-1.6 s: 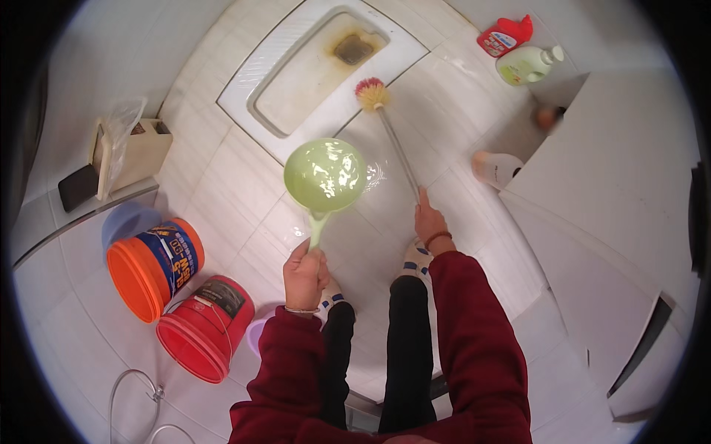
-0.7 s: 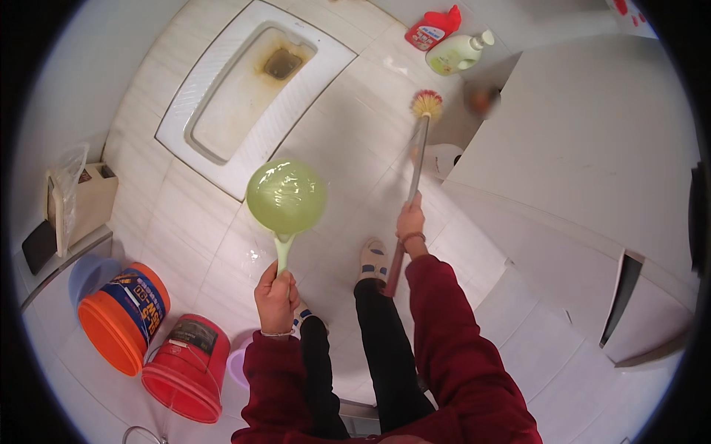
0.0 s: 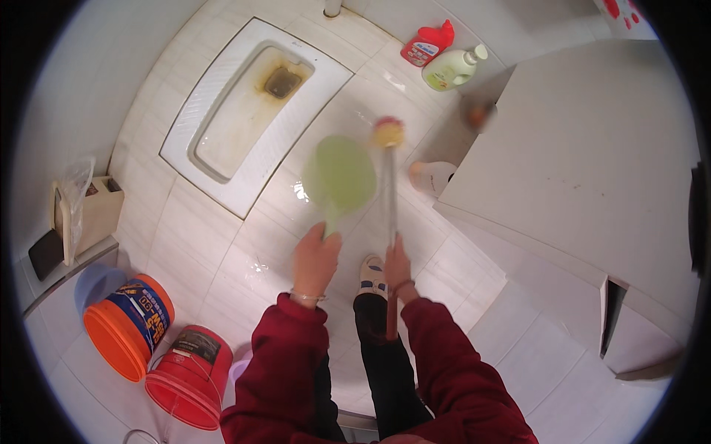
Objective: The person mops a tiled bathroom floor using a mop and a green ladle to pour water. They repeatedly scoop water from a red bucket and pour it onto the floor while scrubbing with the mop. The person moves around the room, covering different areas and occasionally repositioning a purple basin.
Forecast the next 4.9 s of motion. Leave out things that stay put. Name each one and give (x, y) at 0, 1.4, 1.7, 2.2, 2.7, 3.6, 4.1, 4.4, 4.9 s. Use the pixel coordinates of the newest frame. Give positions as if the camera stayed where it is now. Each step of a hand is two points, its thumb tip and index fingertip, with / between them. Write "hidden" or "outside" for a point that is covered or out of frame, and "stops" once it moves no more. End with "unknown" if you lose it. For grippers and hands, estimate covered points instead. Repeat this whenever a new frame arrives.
green plastic ladle: (339, 178) (289, 222) (275, 225) (257, 234) (250, 241) (262, 237) (272, 232) (278, 234) (276, 236)
long-handled brush with red and yellow bristles: (391, 216) (429, 181) (387, 188) (342, 230) (350, 250) (351, 260) (396, 266) (431, 295) (405, 294)
left hand: (332, 235)/(330, 236) (296, 300)/(296, 283) (286, 302)/(287, 287) (271, 307)/(274, 292) (266, 311)/(269, 297) (275, 310)/(275, 294) (281, 305)/(282, 290) (284, 306)/(289, 295) (285, 309)/(289, 297)
right hand: (389, 245)/(402, 229) (424, 186)/(430, 178) (380, 197)/(383, 188) (347, 255)/(353, 242) (344, 278)/(351, 269) (378, 306)/(380, 285) (400, 303)/(407, 284) (431, 330)/(438, 315) (412, 330)/(419, 314)

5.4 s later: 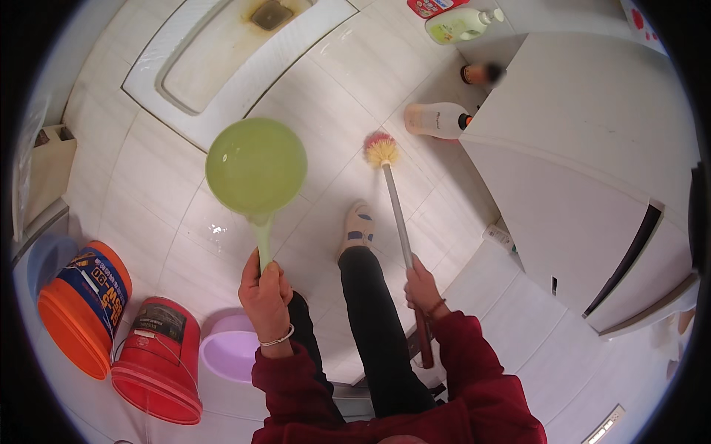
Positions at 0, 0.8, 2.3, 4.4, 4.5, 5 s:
green plastic ladle: (257, 170) (255, 175) (268, 169) (278, 173) (277, 173) (297, 199)
long-handled brush with red and yellow bristles: (403, 239) (423, 199) (447, 205) (416, 258) (440, 280) (412, 231)
white and peach bottle: (437, 120) (452, 113) (470, 107) stops
left hand: (271, 263)/(275, 250) (271, 269)/(271, 250) (283, 263)/(284, 243) (291, 263)/(292, 249) (293, 265)/(293, 249) (312, 283)/(310, 266)
right hand: (411, 270)/(411, 255) (422, 217)/(425, 205) (443, 217)/(445, 207) (421, 289)/(419, 273) (440, 305)/(439, 292) (430, 273)/(432, 253)

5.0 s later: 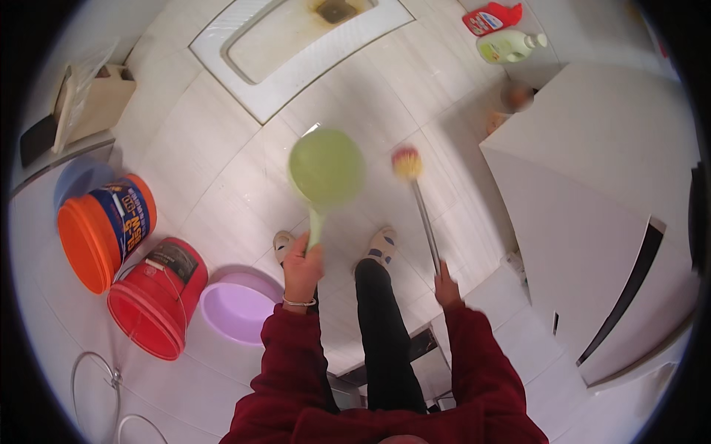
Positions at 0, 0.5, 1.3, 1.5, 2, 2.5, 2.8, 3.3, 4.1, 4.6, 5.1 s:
green plastic ladle: (325, 170) (339, 195) (303, 178) (290, 197) (282, 179) (262, 149) (273, 149) (252, 197) (251, 215) (228, 249) (221, 253)
long-handled brush with red and yellow bristles: (429, 233) (416, 239) (353, 146) (386, 216) (348, 158) (368, 132) (375, 149) (346, 198) (330, 189) (291, 157) (273, 182)
left hand: (320, 247)/(322, 232) (335, 249)/(336, 248) (308, 245)/(313, 237) (305, 266)/(309, 261) (291, 247)/(296, 240) (276, 218)/(282, 212) (279, 218)/(285, 210) (271, 255)/(273, 246) (272, 276)/(275, 266) (257, 303)/(261, 302) (251, 294)/(252, 287)
right hand: (436, 277)/(444, 258) (430, 275)/(433, 255) (380, 190)/(382, 169) (407, 247)/(408, 226) (367, 193)/(369, 173) (389, 167)/(393, 145) (382, 182)/(387, 162) (371, 227)/(371, 204) (352, 223)/(350, 201) (327, 194)/(320, 173) (324, 219)/(313, 200)

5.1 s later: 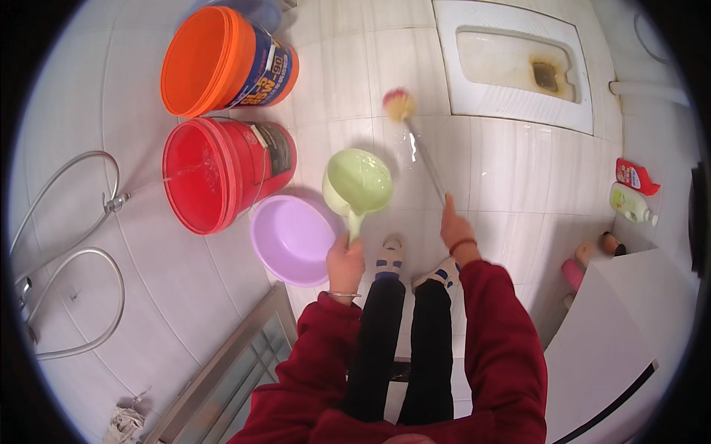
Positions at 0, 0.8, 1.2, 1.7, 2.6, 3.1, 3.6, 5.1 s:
green plastic ladle: (358, 184) (354, 163) (343, 177) (361, 186) (370, 184) (362, 188) (382, 204) (387, 245)
long-handled brush with red and yellow bristles: (428, 163) (404, 134) (409, 203) (443, 216) (422, 204) (433, 214) (441, 234) (451, 278)
left hand: (358, 240)/(360, 234) (354, 231)/(359, 223) (348, 241)/(354, 238) (359, 249)/(363, 247) (366, 250)/(371, 246) (359, 254)/(363, 247) (380, 269)/(382, 263) (369, 297)/(373, 297)
right hand: (446, 223)/(448, 202) (428, 189)/(429, 169) (436, 235)/(436, 215) (467, 256)/(470, 234) (445, 234)/(446, 214) (457, 255)/(459, 234) (463, 274)/(469, 252) (447, 323)/(458, 308)

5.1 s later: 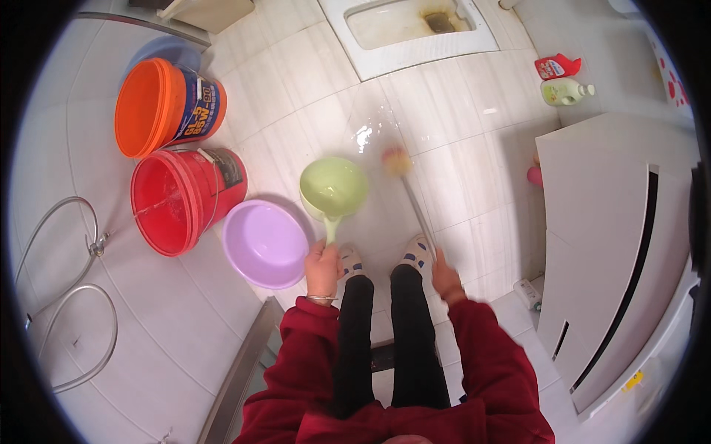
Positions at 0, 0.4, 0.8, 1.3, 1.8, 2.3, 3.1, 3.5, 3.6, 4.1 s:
green plastic ladle: (333, 190) (358, 204) (366, 209) (371, 200) (386, 182) (400, 188) (410, 185) (415, 194) (406, 197) (435, 223)
long-handled brush with red and yellow bristles: (421, 220) (419, 152) (420, 201) (440, 251) (441, 250) (455, 245) (471, 194) (457, 251) (445, 235) (450, 350)
left hand: (336, 244)/(339, 244) (359, 254)/(362, 250) (367, 257)/(369, 257) (370, 246)/(371, 242) (379, 233)/(379, 228) (387, 235)/(385, 231) (398, 229)/(396, 226) (398, 237)/(394, 234) (394, 241)/(390, 237) (401, 274)/(402, 269)
right hand: (436, 263)/(441, 246) (431, 202)/(436, 186) (437, 241)/(443, 223) (441, 275)/(449, 259) (442, 283)/(450, 267) (447, 274)/(455, 260) (470, 226)/(474, 216) (449, 269)/(453, 259) (446, 262)/(447, 253) (445, 358)/(442, 353)

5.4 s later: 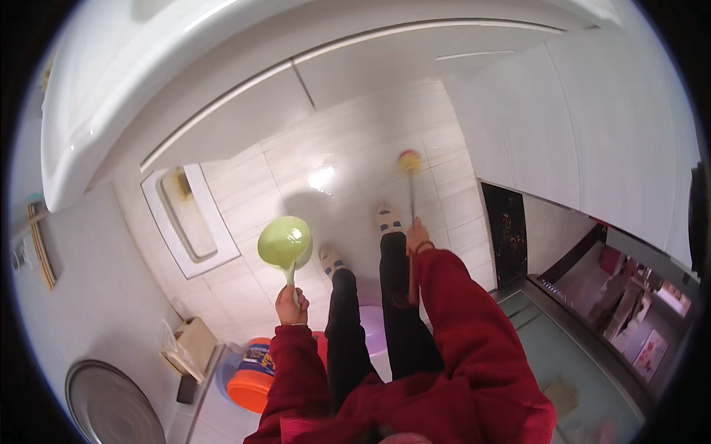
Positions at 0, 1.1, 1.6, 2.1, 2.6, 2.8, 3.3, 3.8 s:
green plastic ladle: (286, 244) (417, 160) (439, 141) (449, 132) (433, 182) (437, 178) (463, 165) (477, 153)
long-handled brush with red and yellow bristles: (413, 216) (453, 193) (453, 189) (450, 192) (445, 228) (459, 194) (456, 201) (453, 193)
left hand: (291, 286)/(295, 286) (397, 197)/(398, 200) (436, 169)/(429, 168) (444, 164)/(437, 163) (419, 220)/(415, 215) (424, 211)/(418, 209) (451, 199)/(445, 191) (462, 196)/(459, 182)
right hand: (413, 227)/(416, 219) (451, 226)/(457, 213) (450, 226)/(457, 213) (443, 232)/(451, 217) (440, 255)/(449, 244) (453, 230)/(461, 217) (446, 240)/(455, 229) (444, 228)/(451, 215)

